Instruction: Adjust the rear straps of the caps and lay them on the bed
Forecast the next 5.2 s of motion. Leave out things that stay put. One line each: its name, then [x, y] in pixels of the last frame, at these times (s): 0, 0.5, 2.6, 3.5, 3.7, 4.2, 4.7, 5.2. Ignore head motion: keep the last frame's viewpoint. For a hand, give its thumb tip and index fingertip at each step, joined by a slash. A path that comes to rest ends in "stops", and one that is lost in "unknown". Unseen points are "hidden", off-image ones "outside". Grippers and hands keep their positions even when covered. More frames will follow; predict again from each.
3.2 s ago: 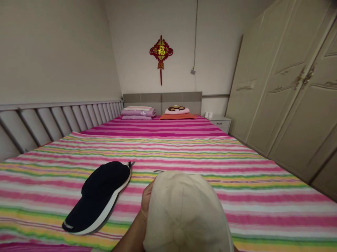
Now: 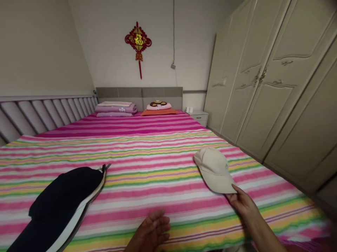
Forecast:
beige baseball cap: [215, 170] [216, 172] [203, 178] stops
navy baseball cap: [62, 204] [62, 204] hidden [56, 183] [94, 181] [152, 217] [155, 228] [157, 244]
right hand: [229, 186]/[226, 177] [231, 187]/[233, 182] unknown

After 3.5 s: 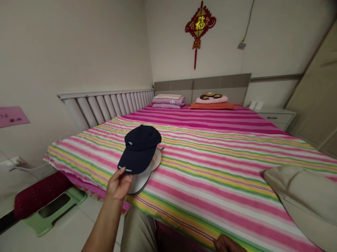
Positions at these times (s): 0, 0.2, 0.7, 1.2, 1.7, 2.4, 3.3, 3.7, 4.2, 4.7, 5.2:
navy baseball cap: [140, 148] [163, 156] [213, 209] [219, 223] [223, 238] [217, 249] [208, 248] [208, 248] [208, 248] [207, 246] [207, 245]
left hand: [127, 169]/[125, 156] [152, 189]/[150, 168] [179, 218]/[184, 210] [182, 194]/[188, 192] [184, 196]/[189, 189] [195, 189]/[196, 189] [210, 202]/[209, 195] [213, 213]/[212, 198] [205, 193]/[206, 190] [206, 194]/[205, 190] [207, 197]/[207, 193]

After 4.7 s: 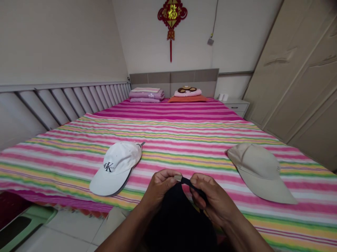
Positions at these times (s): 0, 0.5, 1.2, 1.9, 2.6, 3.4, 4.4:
navy baseball cap: [178, 223] [178, 222] [179, 223] [179, 226] [179, 228] [179, 229] [178, 232]
left hand: [179, 178]/[179, 175] [180, 181]/[181, 177] [180, 182]/[182, 175] [180, 187]/[181, 175] [180, 187]/[179, 179] [177, 188]/[177, 181] [179, 194]/[180, 185]
right hand: [190, 178]/[194, 188] [189, 177]/[191, 186] [187, 179]/[190, 189] [186, 185]/[189, 187] [186, 185]/[187, 187] [186, 184]/[186, 188] [183, 188]/[187, 196]

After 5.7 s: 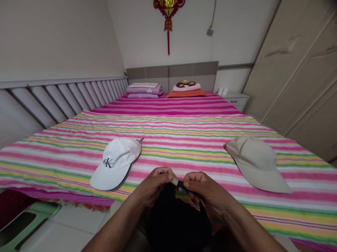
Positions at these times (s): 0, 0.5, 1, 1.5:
left hand: [175, 176]/[173, 181] [174, 176]/[175, 180] [176, 179]/[171, 183] [174, 185]/[167, 177]
right hand: [182, 182]/[187, 190] [184, 172]/[182, 182] [179, 191]/[179, 189] [185, 176]/[182, 183]

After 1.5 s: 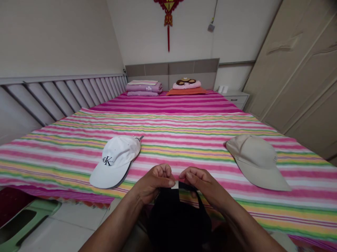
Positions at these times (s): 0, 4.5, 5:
navy baseball cap: [178, 222] [212, 181] [211, 166]
left hand: [174, 183]/[167, 175] [184, 176]/[188, 167] [194, 156]/[194, 150]

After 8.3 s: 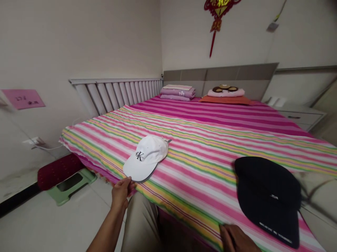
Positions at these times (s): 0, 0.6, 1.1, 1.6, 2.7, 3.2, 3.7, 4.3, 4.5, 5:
white CK baseball cap: [146, 156] [146, 153] [182, 155] [208, 192] [214, 215] [216, 233] [213, 243] [209, 244] [209, 245] [211, 246]
left hand: [131, 177]/[130, 179] [131, 169]/[129, 169] [166, 186]/[165, 169] [182, 215]/[187, 203] [182, 175]/[193, 177] [198, 188]/[201, 188] [212, 191]/[207, 194] [216, 213]/[218, 196] [216, 212]/[216, 194] [215, 201]/[215, 188]

